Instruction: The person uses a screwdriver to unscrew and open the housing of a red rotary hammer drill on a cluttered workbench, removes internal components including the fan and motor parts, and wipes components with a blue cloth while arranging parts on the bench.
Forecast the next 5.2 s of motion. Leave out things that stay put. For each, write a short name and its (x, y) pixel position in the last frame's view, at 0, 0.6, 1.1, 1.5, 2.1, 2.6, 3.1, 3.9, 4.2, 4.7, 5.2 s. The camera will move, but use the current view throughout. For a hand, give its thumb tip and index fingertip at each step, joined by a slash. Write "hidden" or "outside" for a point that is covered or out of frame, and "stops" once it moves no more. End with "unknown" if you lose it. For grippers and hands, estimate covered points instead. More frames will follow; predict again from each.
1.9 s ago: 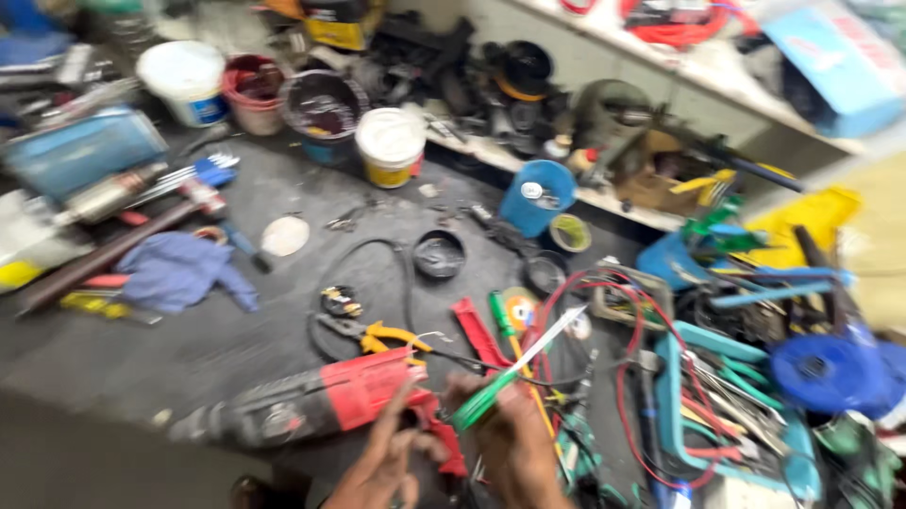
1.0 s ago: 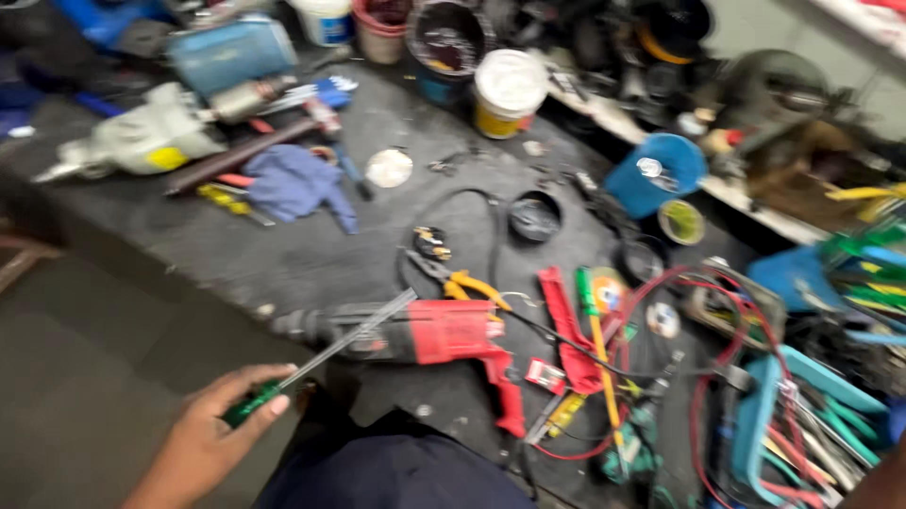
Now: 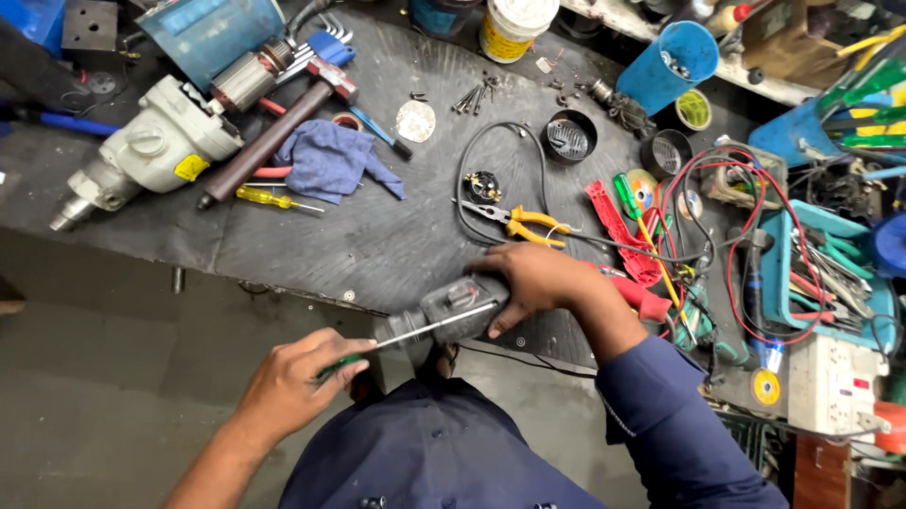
green-handled long screwdriver: (403, 336) (400, 340) (393, 342) (396, 334) (394, 327) (392, 331) (397, 339) (401, 337) (401, 348) (393, 341) (382, 348)
left hand: (363, 367)/(370, 341) (366, 373)/(371, 344) (369, 350)/(383, 342) (366, 367)/(369, 337) (357, 364)/(366, 337) (362, 365)/(370, 339) (366, 372)/(369, 348) (358, 374)/(374, 346) (374, 364)/(356, 390) (361, 374)/(347, 350) (356, 364)/(343, 360)
right hand: (495, 335)/(466, 264) (480, 343)/(486, 265) (489, 337)/(477, 271) (488, 330)/(479, 268) (489, 331)/(478, 267) (490, 331)/(476, 268) (490, 334)/(478, 269) (487, 333)/(479, 269) (487, 338)/(480, 272) (483, 333)/(479, 271) (438, 376)/(430, 333)

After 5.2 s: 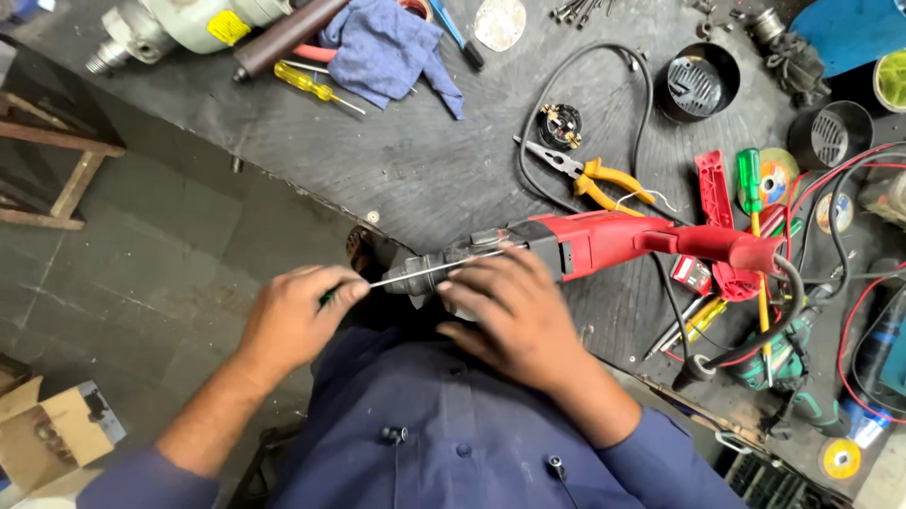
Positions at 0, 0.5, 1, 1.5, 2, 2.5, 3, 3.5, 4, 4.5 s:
green-handled long screwdriver: (396, 279) (378, 285) (376, 281) (382, 277) (379, 277) (381, 273) (388, 271) (400, 263) (415, 266) (419, 255)
left hand: (363, 287)/(353, 280) (321, 296)/(328, 281) (316, 301)/(296, 276) (307, 306)/(294, 281) (311, 305)/(291, 272) (322, 295)/(303, 260) (382, 282)/(369, 267) (401, 272)/(387, 259) (418, 278)/(406, 258) (421, 265)/(410, 247)
right hand: (441, 328)/(442, 281) (408, 293)/(392, 274) (403, 290)/(399, 277) (402, 287)/(400, 271) (388, 283)/(403, 268) (391, 290)/(396, 259) (407, 286)/(406, 257) (443, 276)/(442, 252) (479, 267)/(491, 232) (544, 289)/(525, 227)

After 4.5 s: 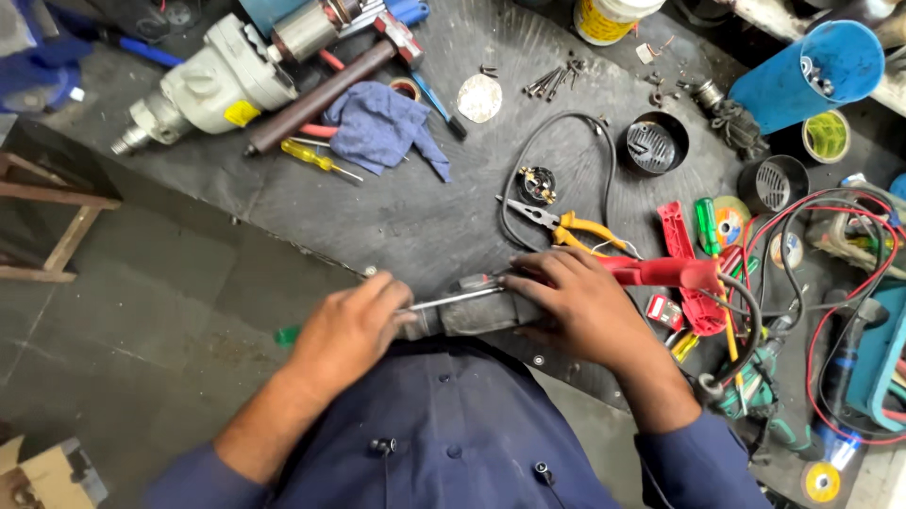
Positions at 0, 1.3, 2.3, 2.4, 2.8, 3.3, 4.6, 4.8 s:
green-handled long screwdriver: (411, 308) (420, 324) (393, 328) (388, 323) (393, 327) (383, 333) (373, 325) (375, 325)
red and grey rotary hammer drill: (535, 297) (535, 281) (529, 277) (525, 278) (524, 279) (536, 275) stops
left hand: (413, 318)/(402, 302) (436, 325)/(429, 315) (371, 353)/(329, 344) (363, 341)/(324, 349) (344, 355)/(332, 334) (345, 358)/(327, 339) (283, 333)/(304, 350) (283, 350)/(286, 322)
right hand: (527, 335)/(506, 279) (510, 322)/(502, 265) (492, 311)/(502, 261) (490, 313)/(500, 263) (491, 316)/(500, 264) (434, 328)/(423, 312) (428, 325)/(425, 307) (429, 323)/(422, 305)

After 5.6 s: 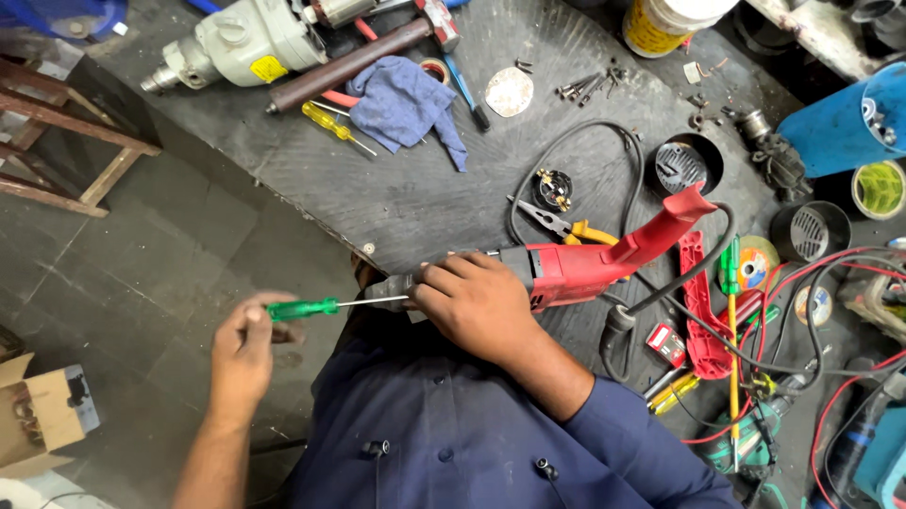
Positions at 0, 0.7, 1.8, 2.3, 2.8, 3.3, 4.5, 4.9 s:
green-handled long screwdriver: (364, 301) (380, 294) (378, 277) (389, 269) (385, 285) (405, 289) (389, 291) (393, 295)
red and grey rotary hammer drill: (534, 277) (530, 275) (530, 269) (523, 268) (531, 303) (535, 304) (525, 311) (530, 313)
left hand: (264, 303)/(288, 302) (386, 297)/(375, 284) (383, 283)/(379, 265) (401, 277)/(387, 264) (386, 292)/(380, 278) (424, 300)/(419, 287) (344, 292)/(347, 269) (349, 293)/(350, 273)
right hand: (413, 308)/(422, 293) (414, 310)/(421, 281) (412, 293)/(420, 266) (507, 314)/(528, 228) (521, 348)/(553, 264) (577, 359)/(609, 266) (493, 342)/(535, 267) (495, 341)/(547, 268)

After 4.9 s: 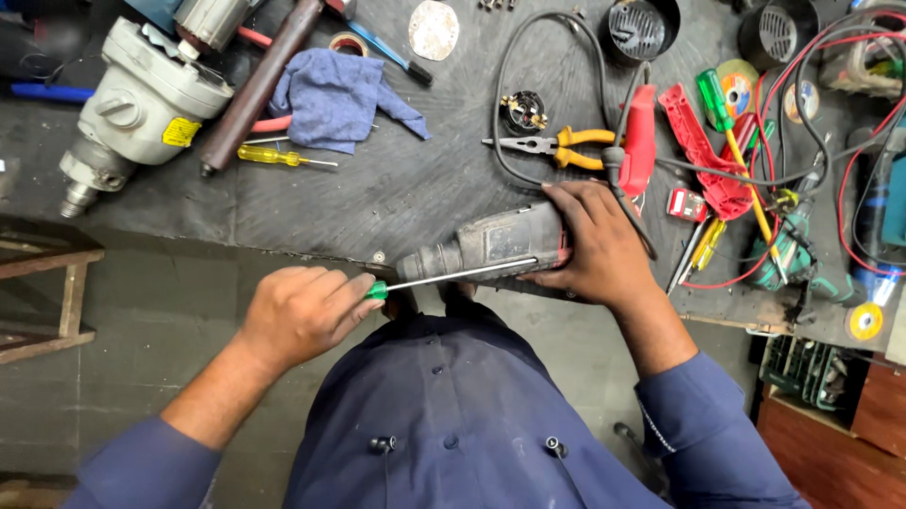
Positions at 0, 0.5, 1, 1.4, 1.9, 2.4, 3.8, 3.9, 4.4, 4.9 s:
green-handled long screwdriver: (418, 283) (425, 284) (395, 301) (400, 305) (402, 304) (401, 306) (410, 302) (408, 300) (416, 299) (425, 295)
left hand: (377, 302)/(368, 284) (396, 284)/(377, 314) (388, 274)/(388, 324) (343, 324)/(338, 303) (342, 328)/(324, 303) (337, 333)/(315, 306) (410, 311)/(399, 296) (408, 312)/(395, 299) (417, 306)/(406, 290) (428, 308)/(413, 293)
right hand: (528, 275)/(547, 186) (529, 276)/(545, 189) (418, 320)/(403, 295) (405, 315)/(404, 294) (405, 316)/(412, 295) (407, 317)/(414, 295) (422, 311)/(418, 287) (429, 310)/(420, 285) (450, 303)/(439, 284) (483, 280)/(474, 257)

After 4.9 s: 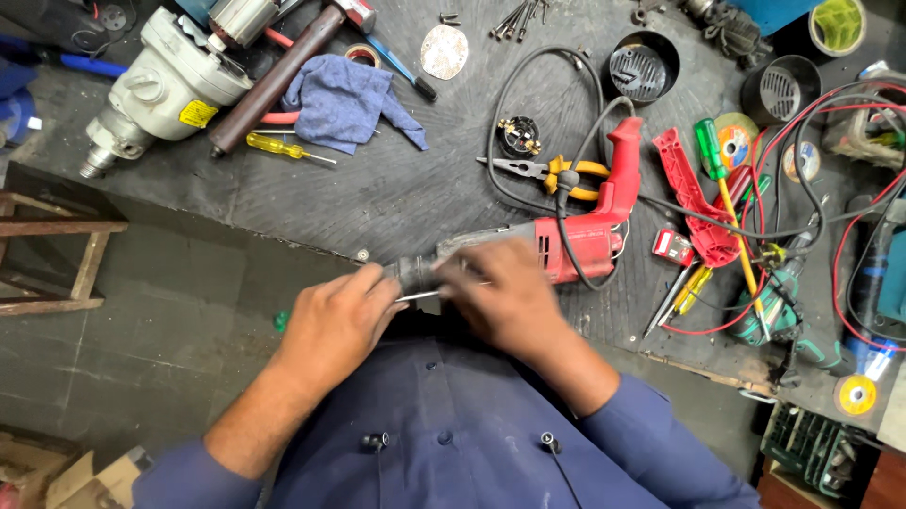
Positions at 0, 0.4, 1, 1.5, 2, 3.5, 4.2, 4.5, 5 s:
green-handled long screwdriver: (399, 298) (399, 302) (371, 287) (353, 278) (428, 256) (402, 268) (407, 272) stops
red and grey rotary hammer drill: (535, 252) (531, 254) (539, 257) (527, 235) (532, 239) (533, 239) (534, 238) (539, 239) (539, 243)
left hand: (400, 312)/(388, 294) (410, 313)/(397, 294) (405, 296)/(380, 265) (380, 280)/(359, 259) (418, 270)/(428, 251) (355, 300)/(354, 277) (374, 303)/(369, 274) (382, 301)/(380, 277) (381, 304)/(384, 269)
right hand: (458, 292)/(450, 267) (684, 124)/(671, 117) (693, 104)/(659, 105) (706, 266)/(716, 267) (514, 262)/(532, 207) (515, 293)/(504, 196) (498, 287)/(514, 203) (496, 280)/(514, 206) (538, 212)/(520, 205)

